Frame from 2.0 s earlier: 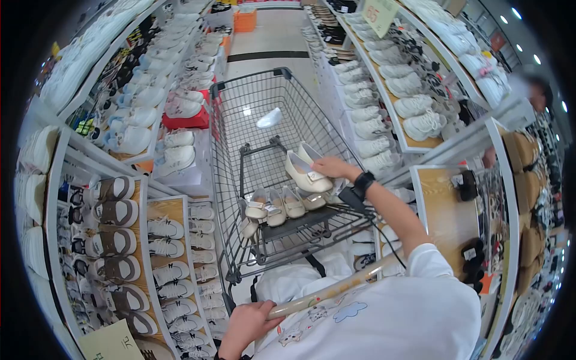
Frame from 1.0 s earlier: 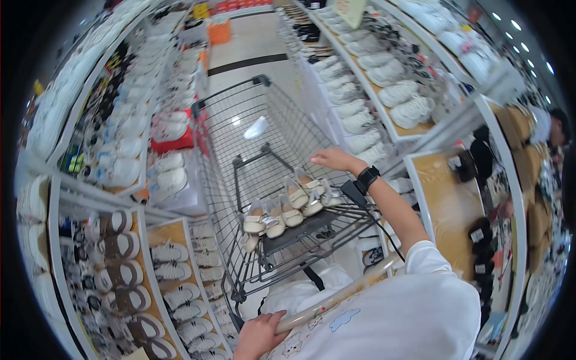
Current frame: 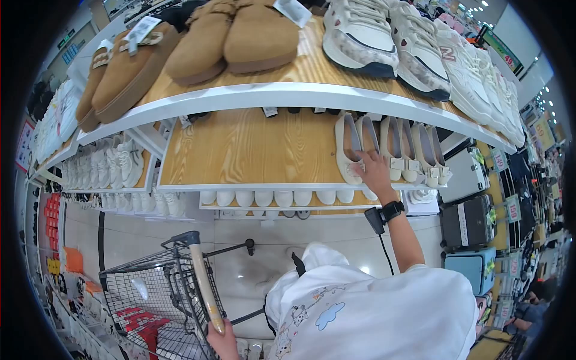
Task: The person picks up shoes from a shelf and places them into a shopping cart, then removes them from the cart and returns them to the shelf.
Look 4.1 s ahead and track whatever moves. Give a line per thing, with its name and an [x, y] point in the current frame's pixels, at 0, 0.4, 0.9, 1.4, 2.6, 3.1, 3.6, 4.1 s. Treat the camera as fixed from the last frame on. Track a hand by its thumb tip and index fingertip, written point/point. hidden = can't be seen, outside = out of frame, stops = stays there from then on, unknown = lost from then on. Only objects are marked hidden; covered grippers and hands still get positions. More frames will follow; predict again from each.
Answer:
grey wire shopping cart: [162, 297] [172, 297] [175, 296] [171, 311] [146, 342] [153, 332] [159, 306] [180, 298]
pair of cream flats with striped buckles: [358, 148] [361, 153] [351, 154] [233, 177] [187, 307] [198, 304] stops
left hand: [225, 321]/[224, 324] [223, 319]/[217, 322] [223, 320]/[219, 324] [229, 335]/[220, 337] outside outside [233, 334]/[223, 331] [236, 322]/[227, 321]
right hand: [353, 169]/[357, 154] [353, 168]/[359, 160] [349, 152]/[355, 161] [253, 183]/[264, 191] [187, 317]/[188, 310] [149, 306]/[146, 299] [323, 186]/[318, 176] [395, 152]/[399, 157]

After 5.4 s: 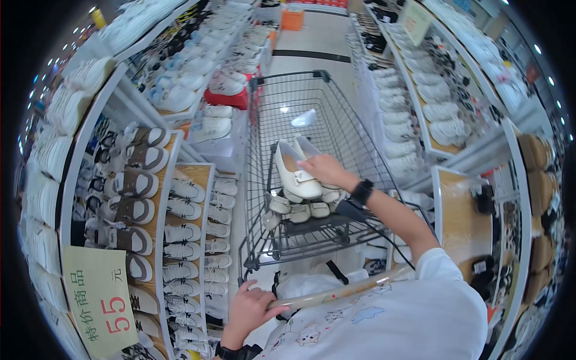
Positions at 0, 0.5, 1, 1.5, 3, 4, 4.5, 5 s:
grey wire shopping cart: [311, 175] [294, 163] [299, 173] [325, 195] [356, 231] [368, 245] [366, 241] [370, 246]
pair of cream flats with bows: [301, 169] [279, 183] stops
left hand: [287, 309]/[271, 304] [286, 304]/[269, 303] [291, 311]/[269, 304] [283, 308]/[272, 301] [266, 310]/[258, 301] [271, 318]/[267, 298] [264, 309]/[259, 293] [267, 314]/[263, 297]
right hand: [299, 164]/[308, 172] [266, 187]/[271, 181] [301, 157]/[307, 158] [400, 242]/[399, 237] [384, 273]/[381, 269] [380, 275]/[381, 273] [382, 274]/[383, 273] [385, 278]/[386, 279]

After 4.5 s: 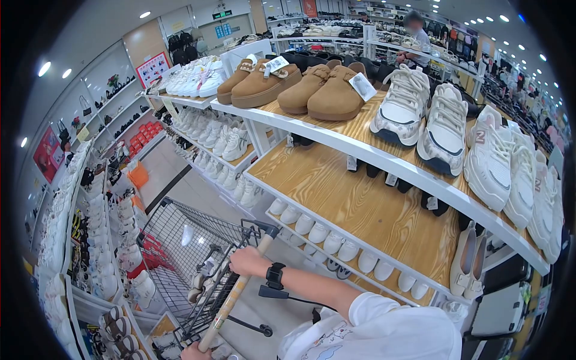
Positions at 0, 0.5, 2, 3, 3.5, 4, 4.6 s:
grey wire shopping cart: [200, 261] [200, 261] [202, 267] [191, 283] [184, 287] [179, 288] [186, 286]
left hand: [208, 348]/[198, 341] [210, 350]/[199, 341] [214, 353]/[206, 353] stops
right hand: [232, 266]/[241, 265] [233, 266]/[243, 266] [235, 265]/[247, 266] [243, 260]/[249, 257] [239, 259]/[249, 257] [241, 260]/[251, 259] [237, 257]/[246, 258]

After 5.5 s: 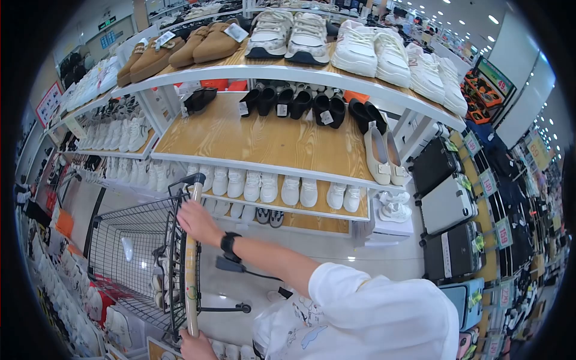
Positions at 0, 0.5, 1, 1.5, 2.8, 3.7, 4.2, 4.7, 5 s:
grey wire shopping cart: [148, 256] [150, 254] [151, 255] [150, 270] [156, 302] [166, 283] [146, 286] [131, 273] [118, 260]
pair of cream flats with bows: [383, 157] [383, 157] [382, 156] [380, 159] [198, 250] [185, 248] stops
left hand: [198, 330]/[188, 333] [201, 331]/[189, 333] [200, 292]/[190, 300] [219, 301]/[211, 311] [262, 336]/[255, 337] outside [154, 332]/[154, 336] [133, 318]/[136, 322] [120, 307]/[124, 311]
right hand: [183, 222]/[182, 219] [334, 221]/[329, 207] [385, 173]/[388, 165] [379, 160]/[382, 161] [175, 270]/[179, 266] [176, 225]/[178, 221] [171, 227]/[174, 225] [155, 220]/[157, 220] [143, 214]/[145, 216]

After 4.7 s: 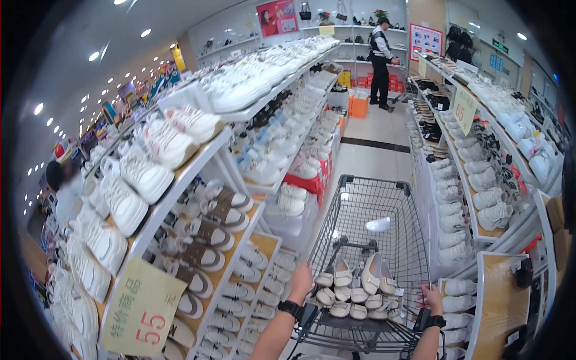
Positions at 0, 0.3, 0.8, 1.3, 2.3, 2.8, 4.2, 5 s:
grey wire shopping cart: [364, 265] [374, 241] [379, 216] [380, 194] [381, 172] [383, 158] [387, 142] [387, 142]
left hand: [311, 266]/[306, 267] [320, 244]/[314, 246] [330, 215]/[325, 219] [337, 191]/[333, 195] [345, 170]/[343, 170] [352, 157]/[348, 157] [358, 141]/[353, 141] [354, 139]/[350, 139]
right hand: [422, 287]/[422, 287] [426, 266]/[423, 267] [428, 240]/[425, 242] [428, 217]/[425, 220] [427, 191]/[424, 194] [427, 177]/[424, 180] [423, 157]/[422, 159] [419, 152]/[418, 155]

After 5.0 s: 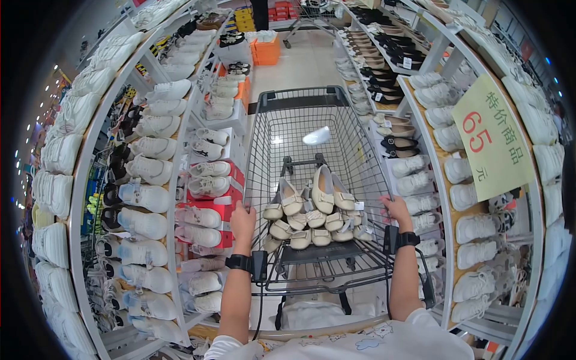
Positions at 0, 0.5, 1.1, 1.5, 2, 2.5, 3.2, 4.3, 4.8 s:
grey wire shopping cart: [317, 193] [325, 220] [333, 259] [329, 294] [322, 332] outside outside outside outside
pair of cream flats with bows: [331, 191] [331, 191] [331, 191] [331, 191] [331, 191] [331, 191] [331, 191] [331, 191] outside
left hand: [251, 208]/[243, 206] [255, 229]/[248, 227] [262, 253]/[255, 249] [260, 282]/[252, 276] [255, 319]/[248, 314] [253, 355]/[247, 350] outside outside outside
right hand: [383, 200]/[380, 200] [390, 220]/[386, 219] [397, 252]/[393, 252] [393, 289]/[389, 287] [386, 327]/[381, 324] [373, 357]/[370, 355] outside outside outside

